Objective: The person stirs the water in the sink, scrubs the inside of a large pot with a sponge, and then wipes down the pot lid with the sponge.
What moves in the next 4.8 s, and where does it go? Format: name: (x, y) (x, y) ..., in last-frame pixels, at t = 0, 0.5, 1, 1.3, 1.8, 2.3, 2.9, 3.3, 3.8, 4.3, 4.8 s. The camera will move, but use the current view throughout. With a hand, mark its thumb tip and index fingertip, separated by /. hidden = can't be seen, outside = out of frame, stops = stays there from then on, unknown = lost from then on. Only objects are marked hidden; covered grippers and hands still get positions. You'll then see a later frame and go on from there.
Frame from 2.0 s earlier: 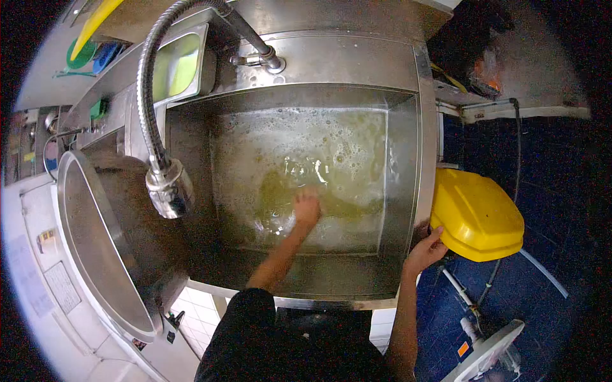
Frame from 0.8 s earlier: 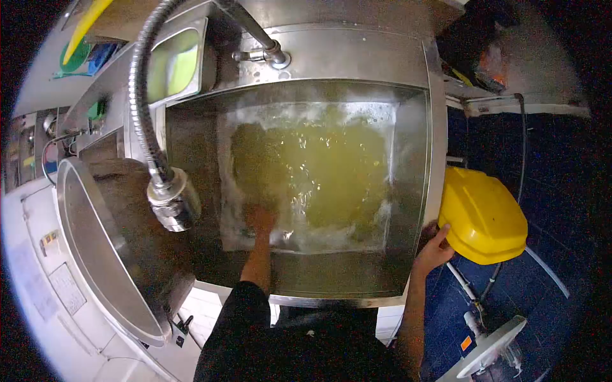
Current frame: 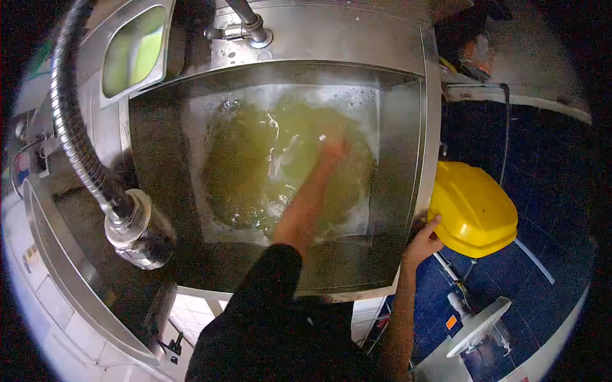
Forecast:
left hand: (350, 143)/(345, 130) (248, 127)/(240, 109) (229, 193)/(215, 187) (270, 218)/(257, 219) (353, 166)/(343, 159) (253, 137)/(246, 126) (278, 212)/(268, 199) (274, 189)/(269, 182) (282, 194)/(279, 189) (284, 186)/(275, 188) (306, 224)/(304, 216)

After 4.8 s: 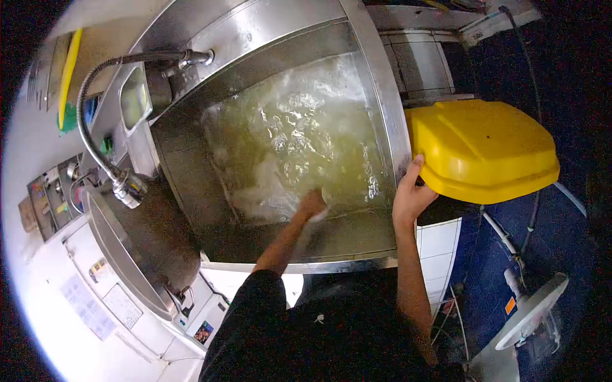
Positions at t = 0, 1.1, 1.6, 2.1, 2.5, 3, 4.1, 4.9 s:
yellow plastic bin lid: (483, 151) (463, 140) (466, 142) (464, 145) (471, 151) (473, 152) (489, 157) (526, 170)
round metal sink strainer: hidden hidden hidden hidden hidden hidden (316, 135) (446, 235)
left hand: (327, 199)/(325, 192) (256, 159)/(247, 154) (298, 183)/(290, 173) (307, 165)/(302, 158) (305, 150)/(299, 151) (294, 160)/(292, 157) (319, 153)/(320, 147) (444, 260)/(437, 258)
right hand: (421, 156)/(430, 152) (416, 155)/(423, 153) (420, 157)/(424, 156) (420, 154)/(429, 151) (419, 157)/(434, 152) (419, 158)/(431, 152) (420, 160)/(425, 155) (539, 162)/(525, 144)

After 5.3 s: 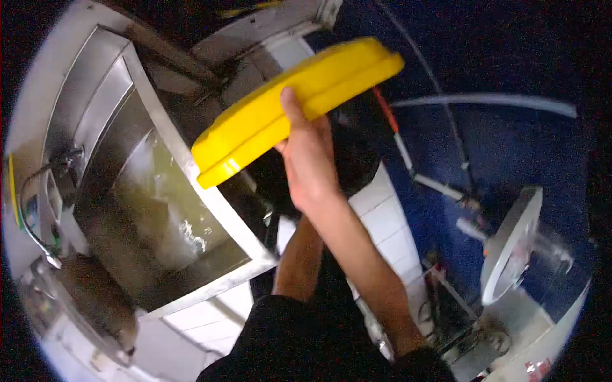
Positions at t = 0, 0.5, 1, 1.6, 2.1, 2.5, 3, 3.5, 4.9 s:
yellow plastic bin lid: (295, 108) (276, 119) (215, 132) (230, 127) (219, 131) (222, 128) (226, 124) (232, 123) (232, 123)
round metal sink strainer: (178, 229) (162, 229) hidden hidden hidden hidden hidden hidden hidden
left hand: (315, 156)/(314, 159) (157, 242)/(165, 245) (185, 207)/(184, 207) (195, 156)/(191, 146) (143, 205)/(131, 202) (178, 249)/(170, 250) (257, 201)/(251, 194) (159, 163)/(149, 152) (188, 160)/(186, 153)
right hand: (286, 91)/(293, 87) (276, 166)/(288, 140) (201, 187)/(212, 176) (222, 189)/(231, 180) (213, 188)/(221, 183) (205, 178)/(218, 186) (206, 178)/(217, 185) (212, 178)/(224, 186) (211, 179)/(221, 189)

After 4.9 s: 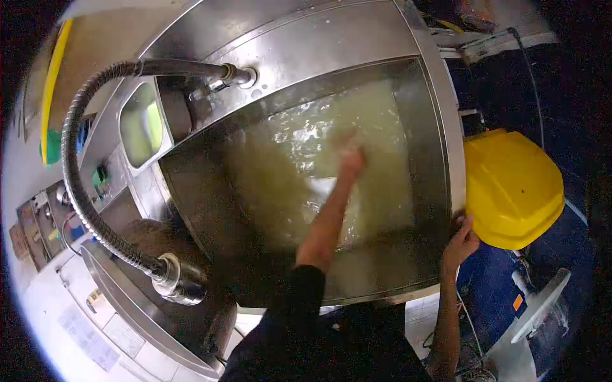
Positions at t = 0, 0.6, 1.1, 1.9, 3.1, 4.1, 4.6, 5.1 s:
left hand: (361, 148)/(357, 139) (273, 215)/(256, 212) (378, 199)/(364, 187) (271, 200)/(258, 196) (267, 201)/(252, 199) (354, 149)/(344, 135) (311, 201)/(305, 194) (307, 194)/(301, 187)

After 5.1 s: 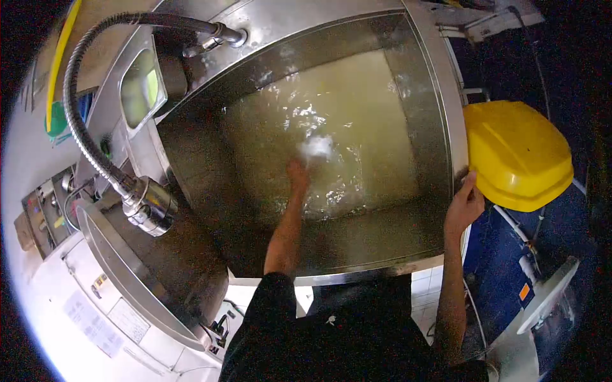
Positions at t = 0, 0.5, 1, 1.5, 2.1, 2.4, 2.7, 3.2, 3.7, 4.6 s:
left hand: (306, 161)/(301, 155) (311, 162)/(308, 158) (307, 178)/(296, 169) (305, 192)/(297, 190) (303, 157)/(295, 153) (346, 155)/(342, 143) (361, 153)/(361, 141) (295, 166)/(278, 158) (324, 158)/(316, 150) (334, 155)/(329, 145)

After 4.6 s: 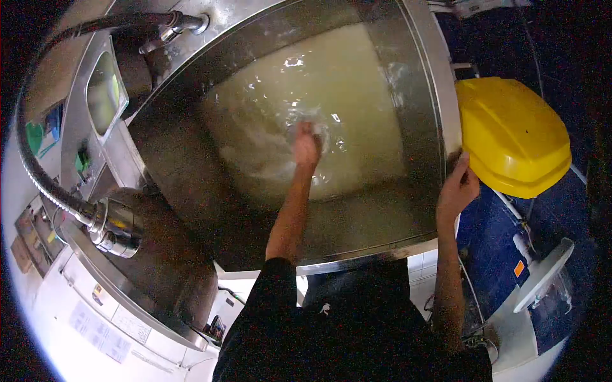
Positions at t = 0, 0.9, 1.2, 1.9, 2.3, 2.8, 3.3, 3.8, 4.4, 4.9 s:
yellow plastic bin lid: (513, 137) (513, 136) (513, 136) (512, 138) (515, 138) (516, 140) (533, 151) (546, 168) (559, 167) (549, 166)
round metal sink strainer: hidden hidden hidden hidden hidden hidden (306, 137) (341, 163) (503, 224) (415, 182)
left hand: (316, 137)/(310, 126) (313, 149)/(304, 137) (313, 147)/(307, 141) (315, 140)/(305, 136) (315, 136)/(307, 134) (308, 135)/(303, 132) (311, 157)/(311, 152) (349, 180)/(350, 176) (494, 248)/(490, 243) (468, 192)/(466, 189)
right hand: (467, 154)/(461, 156) (467, 153)/(462, 156) (466, 153)/(461, 156) (461, 155)/(456, 154) (461, 156)/(459, 151) (463, 156)/(460, 153) (481, 175)/(477, 161) (538, 198)/(522, 179) (547, 180)/(534, 168) (534, 190)/(525, 179)

